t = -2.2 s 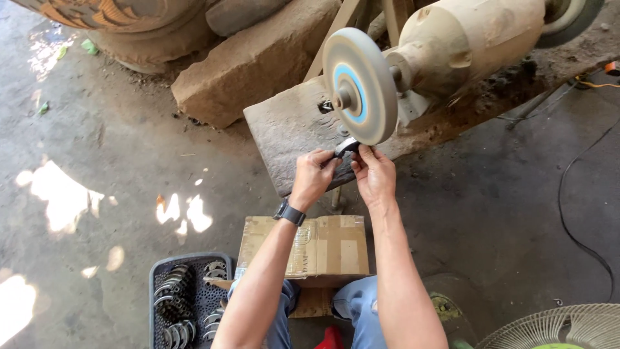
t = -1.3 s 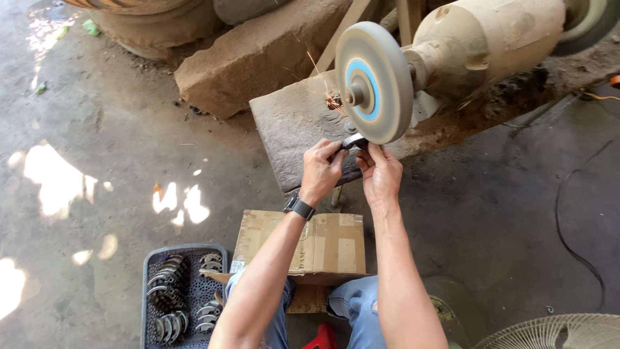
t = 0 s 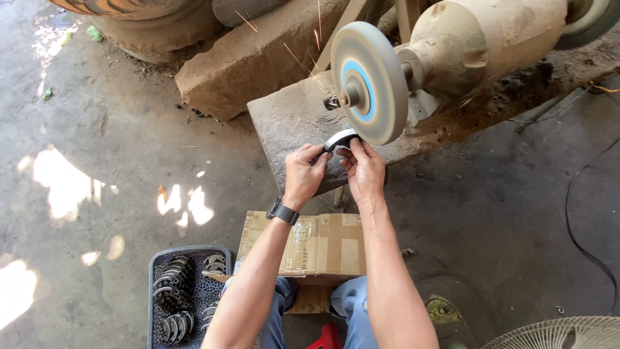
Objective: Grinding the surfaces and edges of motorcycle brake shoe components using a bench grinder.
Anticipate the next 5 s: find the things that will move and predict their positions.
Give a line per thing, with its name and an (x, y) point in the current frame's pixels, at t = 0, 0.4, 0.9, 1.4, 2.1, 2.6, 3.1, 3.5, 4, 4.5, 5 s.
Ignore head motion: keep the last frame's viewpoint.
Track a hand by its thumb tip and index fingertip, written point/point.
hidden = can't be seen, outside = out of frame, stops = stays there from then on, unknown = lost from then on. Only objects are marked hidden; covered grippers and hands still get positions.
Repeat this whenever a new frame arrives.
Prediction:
curved metal brake shoe: (340, 139) (337, 140) (339, 140) (340, 138) (348, 147) (354, 146) (356, 142) (368, 147) (370, 148) (357, 140) (370, 146)
left hand: (329, 154)/(327, 148) (324, 155)/(322, 149) (328, 155)/(327, 148) (328, 153)/(326, 145) (338, 158)/(336, 154) (346, 158)/(345, 153) (341, 158)/(341, 152) (356, 153)/(353, 149) (360, 154)/(357, 150) (342, 153)/(341, 145) (359, 150)/(357, 147)
right hand: (355, 140)/(350, 135) (353, 143)/(347, 138) (355, 144)/(350, 138) (355, 143)/(348, 138) (367, 147)/(361, 143) (374, 145)/(368, 142) (373, 144)/(367, 142) (386, 142)/(379, 139) (389, 139)/(382, 138) (372, 140)/(364, 138) (391, 139)/(383, 137)

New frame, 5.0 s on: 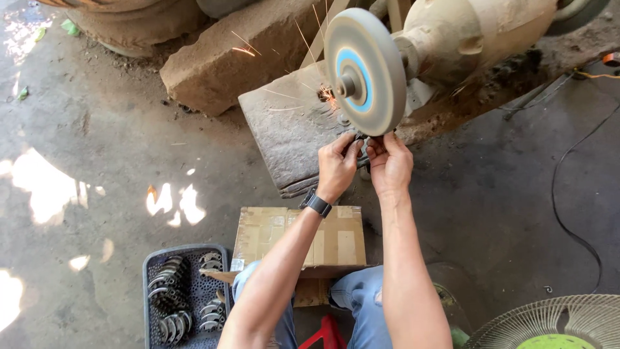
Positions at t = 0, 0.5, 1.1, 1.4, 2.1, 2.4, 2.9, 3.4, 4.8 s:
curved metal brake shoe: (369, 138) (372, 137) (378, 137) (359, 131) (360, 138) (378, 139) (347, 132) stops
left hand: (358, 142)/(356, 138) (362, 142)/(360, 137) (369, 144)/(369, 142) (344, 146)/(344, 141) (355, 150)/(351, 145) (366, 143)/(363, 138) (334, 148)/(334, 145) (329, 143)/(330, 137) (334, 144)/(334, 140)
right hand: (391, 130)/(382, 128) (395, 128)/(386, 127) (401, 127)/(392, 127) (377, 130)/(369, 128) (384, 134)/(376, 131) (398, 134)/(388, 132) (363, 132)/(356, 129) (355, 131)/(348, 128) (361, 131)/(355, 127)

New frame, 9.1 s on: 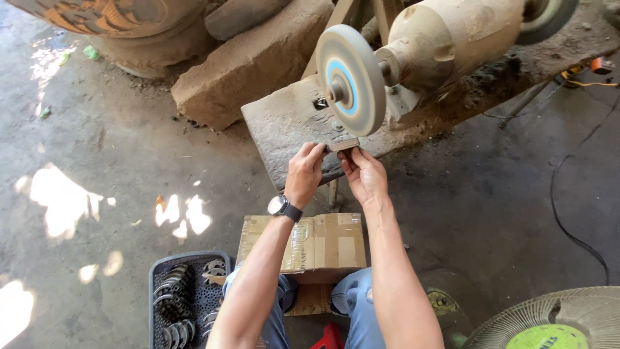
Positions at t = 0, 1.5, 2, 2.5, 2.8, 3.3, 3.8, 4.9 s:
curved metal brake shoe: (343, 145) (338, 140) (331, 140) (334, 145) (368, 146) (363, 147) stops
left hand: (323, 155)/(325, 145) (325, 156)/(324, 154) (320, 153)/(318, 148) (319, 155)/(318, 148) (351, 154)/(348, 151) (349, 154)/(347, 148) (345, 157)/(344, 154) (352, 157)/(351, 158)
right hand: (355, 147)/(349, 144) (350, 143)/(345, 140) (345, 142)/(341, 139) (349, 149)/(343, 145) (381, 145)/(374, 143) (379, 143)/(371, 143) (375, 142)/(370, 140) (377, 137)/(372, 135)

